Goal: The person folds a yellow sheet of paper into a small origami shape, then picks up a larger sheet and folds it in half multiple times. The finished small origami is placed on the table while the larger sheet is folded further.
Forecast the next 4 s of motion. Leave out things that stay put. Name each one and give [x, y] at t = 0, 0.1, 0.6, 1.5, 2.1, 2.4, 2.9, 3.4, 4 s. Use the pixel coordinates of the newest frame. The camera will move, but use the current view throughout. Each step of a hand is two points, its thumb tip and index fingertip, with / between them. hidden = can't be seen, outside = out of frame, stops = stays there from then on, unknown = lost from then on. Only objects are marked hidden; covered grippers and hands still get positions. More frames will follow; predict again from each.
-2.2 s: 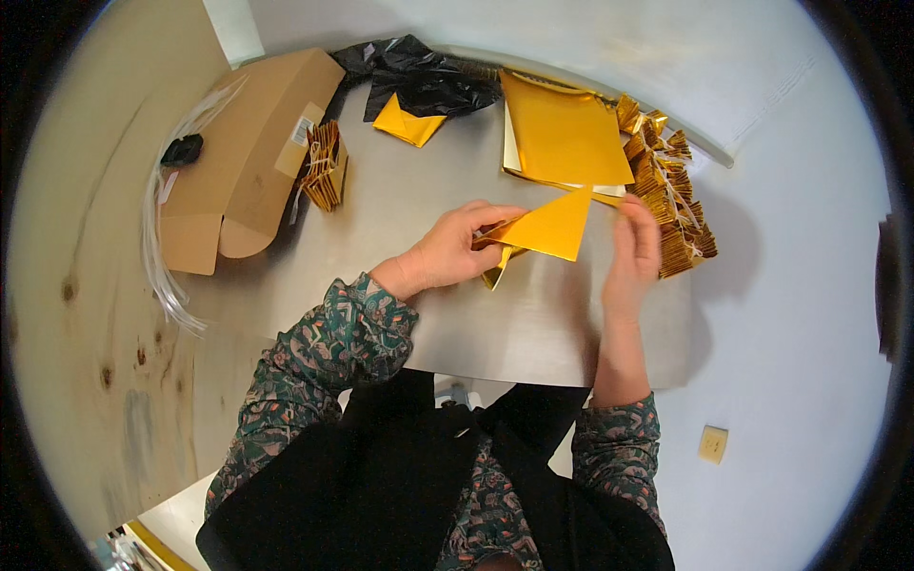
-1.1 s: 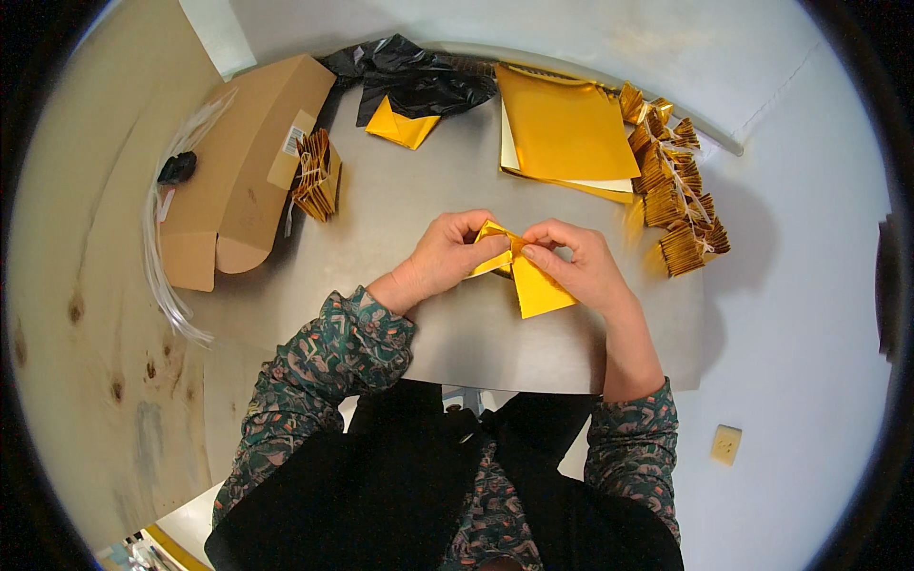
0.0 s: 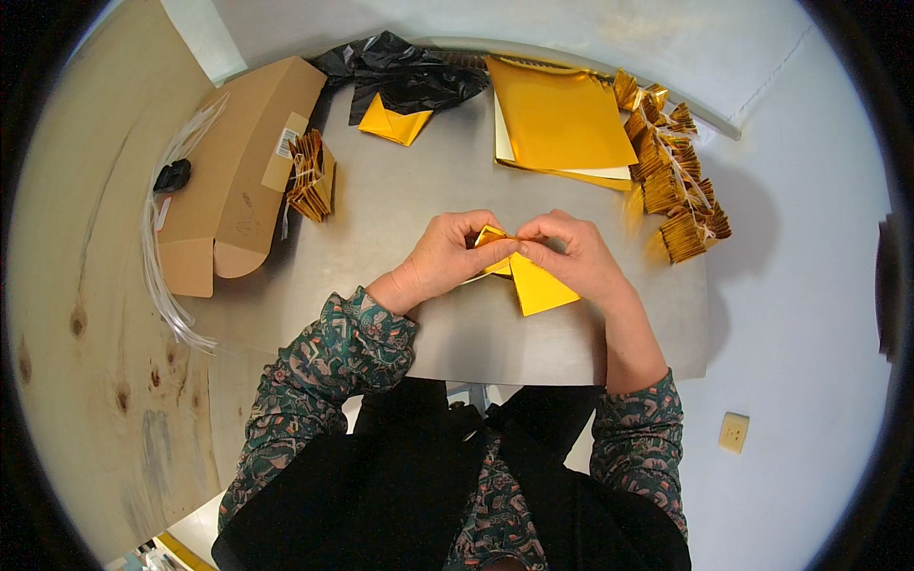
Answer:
left hand: [510, 245]/[503, 251] [509, 245]/[501, 253] [507, 236]/[503, 249] [502, 221]/[497, 240] [500, 220]/[498, 230] [502, 227]/[500, 228] [500, 225]/[496, 227] stops
right hand: [524, 247]/[519, 240] [523, 247]/[519, 240] [519, 251]/[522, 247] [536, 233]/[534, 238] stops

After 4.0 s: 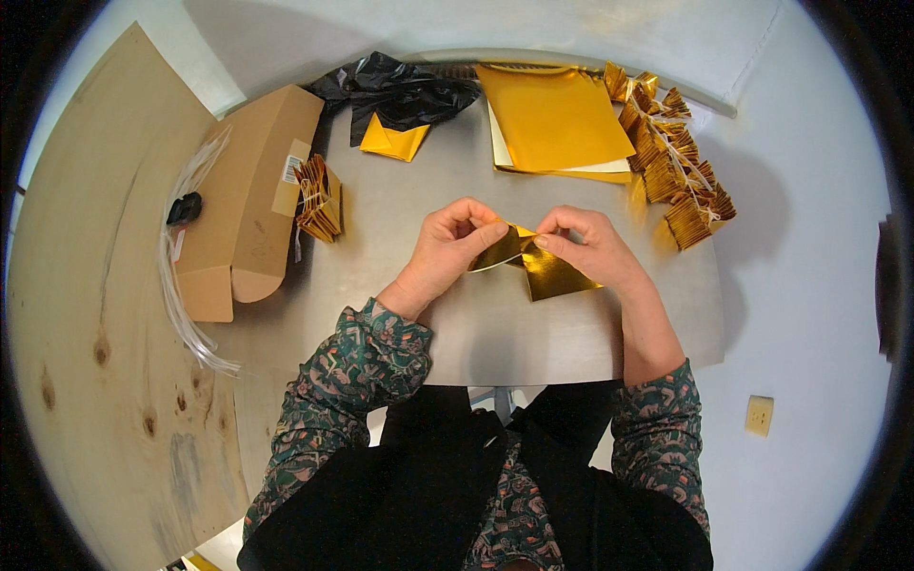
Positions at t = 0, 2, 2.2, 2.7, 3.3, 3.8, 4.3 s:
gold foil origami paper: [531, 256] [535, 253] [533, 254] [530, 254] [537, 249] [541, 201] [501, 186]
left hand: [502, 225]/[498, 226] [496, 220]/[495, 218] [494, 220]/[493, 219] [491, 220]/[492, 218] [496, 226]/[489, 237] [518, 239]/[527, 227] [502, 214]/[505, 209]
right hand: [537, 241]/[541, 243] [537, 237]/[541, 240] [536, 238]/[540, 241] [535, 240]/[540, 241] [542, 231]/[545, 238] [556, 205]/[562, 201] [533, 227]/[523, 205]

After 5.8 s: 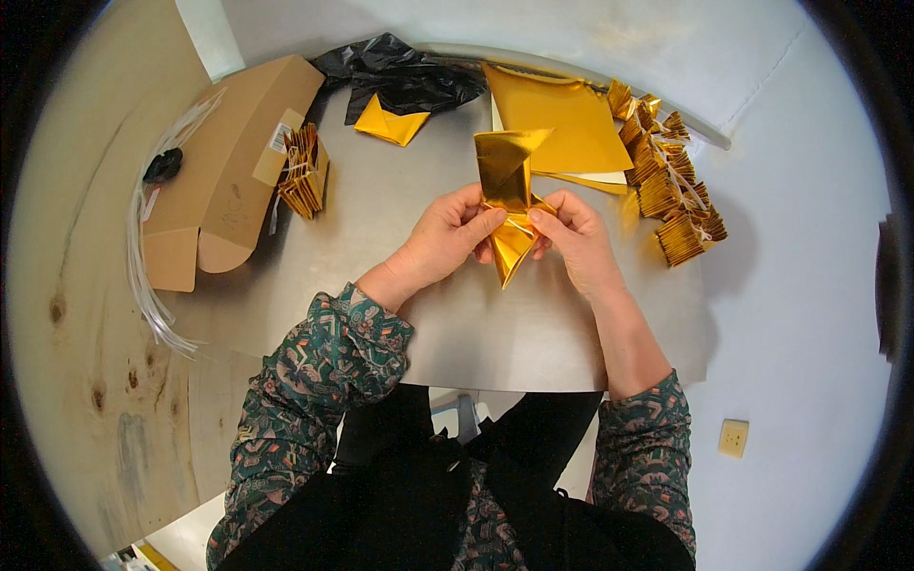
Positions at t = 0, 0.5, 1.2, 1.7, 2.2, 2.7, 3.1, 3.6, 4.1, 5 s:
gold foil origami paper: [511, 207] [520, 206] [507, 191] [527, 175] [511, 173] [503, 179] [492, 191] [495, 188] [496, 190] [501, 194]
left hand: [503, 212]/[511, 211] [506, 217]/[510, 226] [493, 203]/[493, 219] [499, 218]/[502, 205] [500, 216]/[493, 220] [494, 213]/[481, 207] [498, 223]/[496, 206] [494, 213]/[495, 207] [494, 211]/[500, 212] [495, 212]/[498, 215]
right hand: [532, 212]/[531, 216] [531, 219]/[532, 216] [532, 229]/[522, 210] [545, 215]/[538, 203] [531, 219]/[526, 212] [526, 223]/[518, 219] [528, 221]/[526, 193] [529, 216]/[520, 195] [528, 214]/[519, 201] [522, 219]/[517, 208]

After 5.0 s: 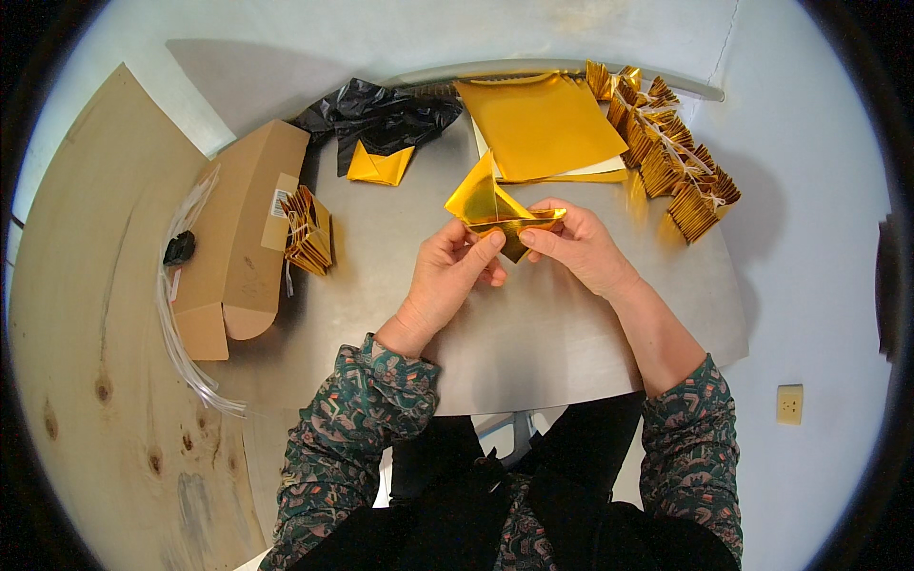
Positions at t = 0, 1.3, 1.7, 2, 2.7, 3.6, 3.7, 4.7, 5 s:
gold foil origami paper: [497, 213] [498, 214] [499, 222] [497, 218] [499, 216] [492, 210] [494, 212] [513, 230] [514, 232]
left hand: [493, 233]/[499, 234] [484, 228]/[495, 232] [484, 235]/[489, 231] [484, 234]/[492, 225] [487, 234]/[497, 218] [482, 228]/[490, 219] [484, 230]/[492, 222] [500, 246]/[509, 233] [503, 250]/[511, 236]
right hand: [523, 233]/[517, 222] [518, 237]/[509, 229] [519, 238]/[513, 233] [523, 228]/[516, 234] [531, 219]/[532, 244] [535, 228]/[545, 245] [535, 230]/[545, 245] [542, 217]/[539, 223] [543, 217]/[542, 223]

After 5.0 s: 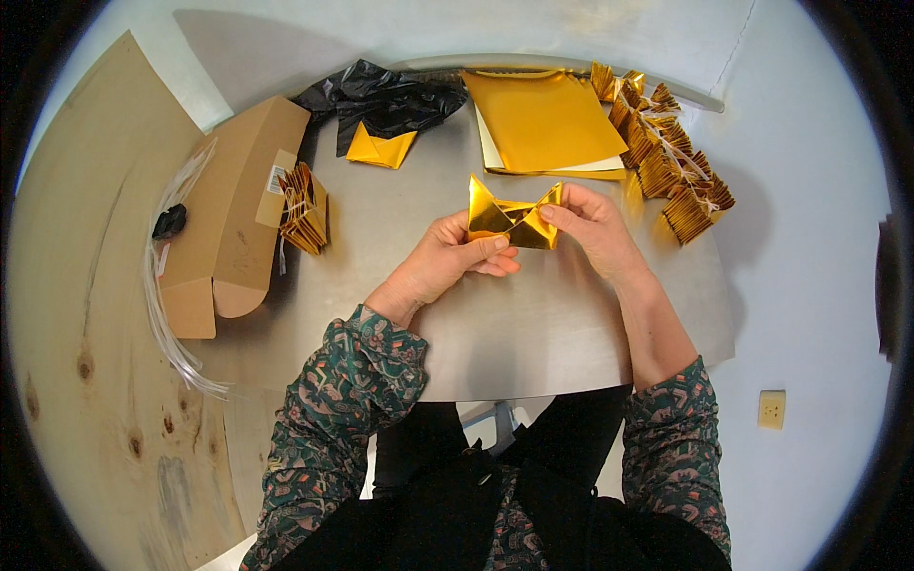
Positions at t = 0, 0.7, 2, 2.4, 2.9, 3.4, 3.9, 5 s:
gold foil origami paper: [513, 221] [513, 223] [513, 219] [509, 213] [506, 202] [527, 215] [530, 216] [519, 228]
left hand: [501, 238]/[508, 226] [501, 236]/[509, 226] [499, 235]/[509, 219] [494, 229]/[503, 217] [493, 218]/[501, 213] [516, 232]/[525, 223] [522, 235]/[534, 223] [483, 192]/[503, 213]
right hand: [542, 208]/[540, 215] [545, 204]/[538, 205] [533, 223]/[526, 217] [537, 226]/[535, 226] [542, 222]/[538, 219] [551, 187]/[537, 198] [553, 179]/[546, 204] [536, 194]/[556, 221]

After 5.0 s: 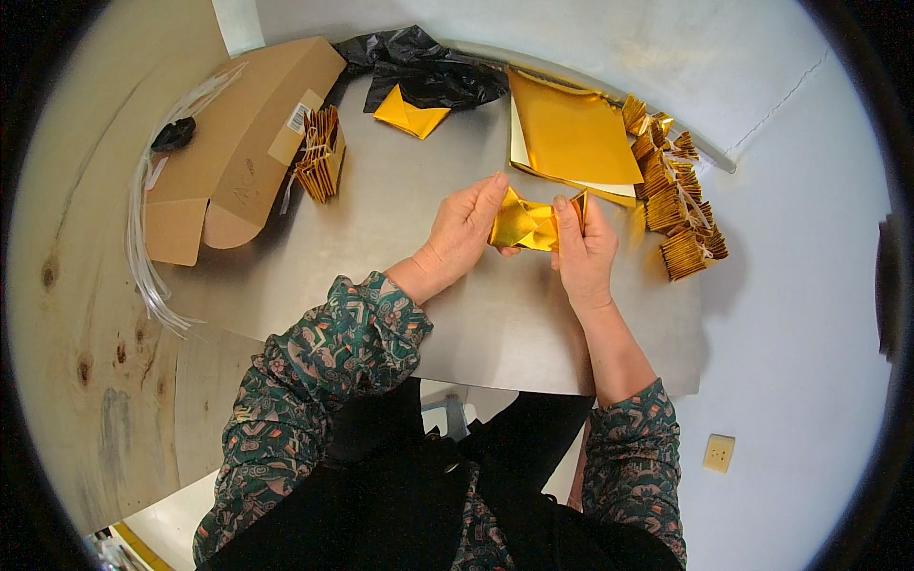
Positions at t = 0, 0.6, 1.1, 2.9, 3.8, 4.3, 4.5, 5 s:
gold foil origami paper: [533, 226] [533, 227] [529, 232] [524, 182] [531, 211] [520, 203] stops
left hand: [510, 183]/[520, 208] [526, 197]/[522, 218] [525, 208]/[525, 229] [493, 174]/[506, 180] [525, 209]/[526, 199] [514, 196]/[517, 189] stops
right hand: [557, 199]/[567, 229] [553, 200]/[559, 227] [550, 200]/[549, 223] [569, 199]/[577, 184] [545, 206]/[544, 215] [558, 202]/[555, 225] stops

